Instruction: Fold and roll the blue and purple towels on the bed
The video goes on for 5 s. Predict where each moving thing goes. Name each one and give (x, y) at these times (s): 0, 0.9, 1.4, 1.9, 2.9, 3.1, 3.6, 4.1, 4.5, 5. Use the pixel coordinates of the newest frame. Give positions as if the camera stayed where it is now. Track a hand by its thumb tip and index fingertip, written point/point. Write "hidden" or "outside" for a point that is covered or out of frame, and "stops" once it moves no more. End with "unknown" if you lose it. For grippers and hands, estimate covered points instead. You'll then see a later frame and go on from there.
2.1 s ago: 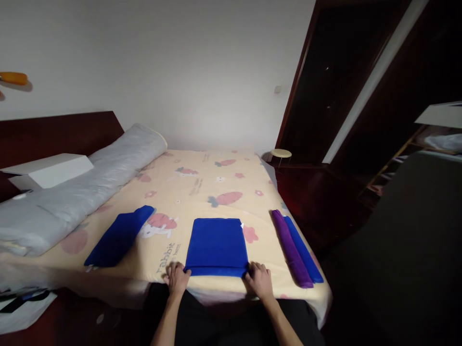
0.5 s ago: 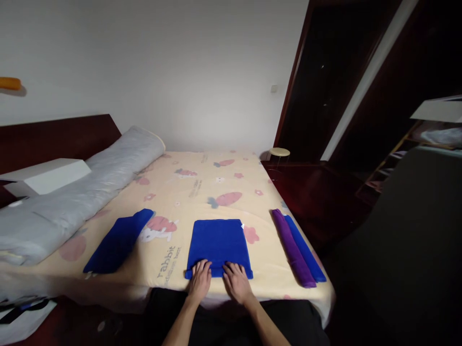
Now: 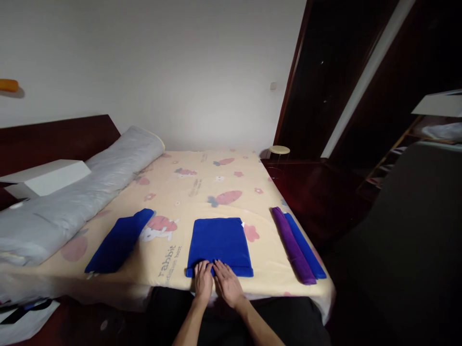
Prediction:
left hand: (206, 273)/(213, 264) (211, 270)/(216, 261) (208, 268)/(212, 257) (201, 265)/(202, 253) (205, 259)/(207, 248) (201, 258)/(203, 248) (200, 265)/(199, 253) (194, 279)/(203, 270) (195, 272)/(202, 268) (204, 263)/(208, 255)
right hand: (219, 279)/(214, 266) (221, 270)/(216, 259) (227, 266)/(225, 255) (235, 261)/(237, 251) (231, 257)/(231, 247) (233, 256)/(235, 246) (238, 267)/(236, 255) (243, 276)/(237, 269) (244, 272)/(239, 269) (232, 263)/(229, 256)

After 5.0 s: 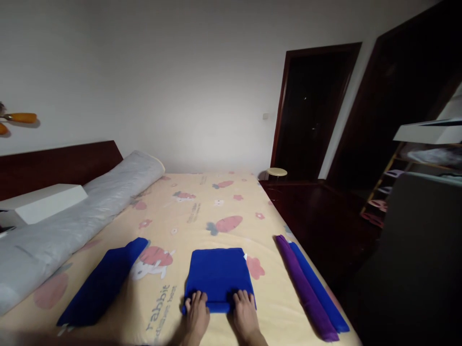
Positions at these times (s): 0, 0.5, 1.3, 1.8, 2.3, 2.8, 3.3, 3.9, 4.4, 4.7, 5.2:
blue towel with white tag: (219, 279) (219, 279) (218, 277) (218, 278) (217, 278) (218, 277) (218, 278) (220, 279) (219, 278) (220, 289) (219, 292)
left hand: (201, 308)/(207, 297) (198, 303)/(203, 295) (207, 300)/(211, 288) (203, 295)/(205, 285) (192, 292)/(194, 281) (195, 289)/(198, 275) (202, 288)/(204, 274) (213, 315)/(219, 298) (188, 313)/(200, 298) (187, 329)/(200, 316) (197, 321)/(203, 307)
right hand: (234, 308)/(230, 298) (239, 307)/(232, 293) (225, 309)/(218, 292) (231, 295)/(230, 281) (235, 286)/(237, 275) (234, 282)/(235, 271) (236, 283)/(235, 271) (236, 315)/(226, 298) (248, 307)/(241, 299) (253, 323)/(247, 316) (246, 315)/(241, 306)

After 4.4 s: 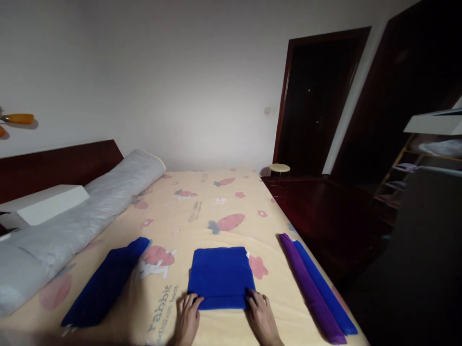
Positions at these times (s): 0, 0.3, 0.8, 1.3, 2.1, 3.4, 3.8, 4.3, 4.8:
blue towel with white tag: (222, 278) (223, 289) stops
left hand: (190, 314)/(203, 298) (190, 329)/(202, 317) (200, 322)/(205, 307) (203, 316)/(206, 301) (214, 306)/(219, 295) (199, 298)/(201, 285) (214, 296)/(217, 285) (199, 298)/(202, 288) (199, 318)/(208, 305)
right hand: (251, 307)/(244, 299) (257, 324)/(250, 317) (249, 316)/(244, 306) (240, 315)/(237, 298) (227, 308)/(222, 294) (237, 292)/(235, 280) (223, 300)/(217, 286) (245, 296)/(241, 286) (248, 316)/(239, 305)

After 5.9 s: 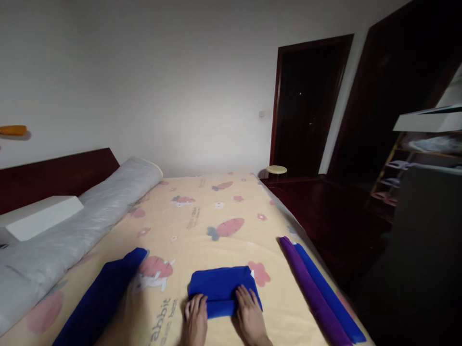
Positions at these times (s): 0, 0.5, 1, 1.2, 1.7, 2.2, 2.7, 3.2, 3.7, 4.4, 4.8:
blue towel with white tag: (223, 291) (222, 290) (221, 290) (222, 292) (222, 291) (223, 290) (223, 291) (223, 288) (222, 305) stops
left hand: (204, 307)/(208, 296) (202, 305)/(203, 294) (203, 305)/(204, 291) (203, 304)/(205, 291) (200, 302)/(200, 288) (213, 296)/(213, 283) (211, 307)/(217, 297) (199, 316)/(209, 298) (201, 331)/(207, 315) (213, 322)/(219, 305) (200, 315)/(204, 302)
right hand: (237, 310)/(232, 294) (244, 299)/(242, 287) (242, 294)/(240, 283) (241, 297)/(239, 284) (246, 290)/(245, 279) (233, 291)/(231, 280) (242, 309)/(235, 296) (248, 307)/(240, 294) (251, 321)/(245, 317) (232, 324)/(222, 305) (245, 304)/(239, 291)

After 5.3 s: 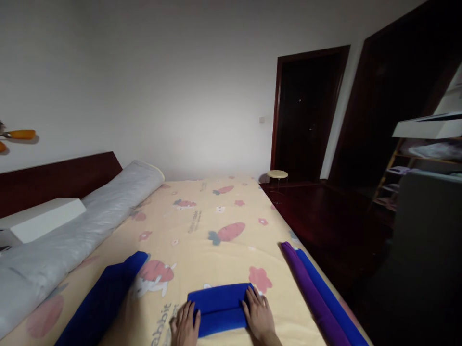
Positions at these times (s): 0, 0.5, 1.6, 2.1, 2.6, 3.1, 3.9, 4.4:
left hand: (196, 314)/(196, 302) (202, 311)/(200, 296) (211, 316)/(214, 303) (207, 312)/(214, 296) (203, 329)/(208, 299) (193, 329)/(199, 310) (219, 334)/(222, 303) (201, 330)/(200, 301)
right hand: (243, 302)/(243, 291) (238, 303)/(237, 292) (234, 314)/(229, 303) (232, 315)/(224, 294) (241, 319)/(234, 294) (249, 322)/(240, 307) (230, 334)/(220, 305) (242, 318)/(234, 292)

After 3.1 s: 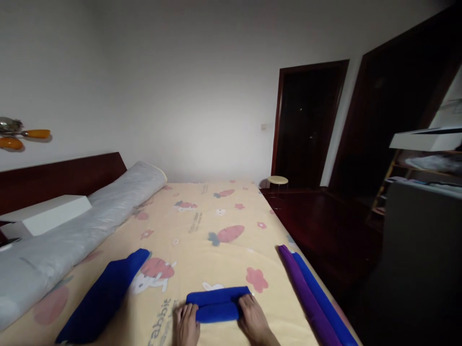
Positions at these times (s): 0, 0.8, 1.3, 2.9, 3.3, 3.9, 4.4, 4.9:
blue towel with white tag: (218, 305) (216, 313) (217, 309) (226, 317) (263, 281) (291, 239) (310, 277) (307, 277)
left hand: (191, 324)/(197, 307) (215, 330)/(219, 301) (199, 325)/(198, 298) outside/(228, 334) outside/(228, 327) outside/(229, 330) (225, 345)/(230, 334) (225, 345)/(230, 342)
right hand: (244, 319)/(236, 305) (226, 329)/(217, 302) (238, 315)/(231, 290) (224, 312)/(219, 291) (266, 266)/(263, 252) (295, 226)/(291, 218) (343, 322)/(328, 302) (325, 308)/(322, 289)

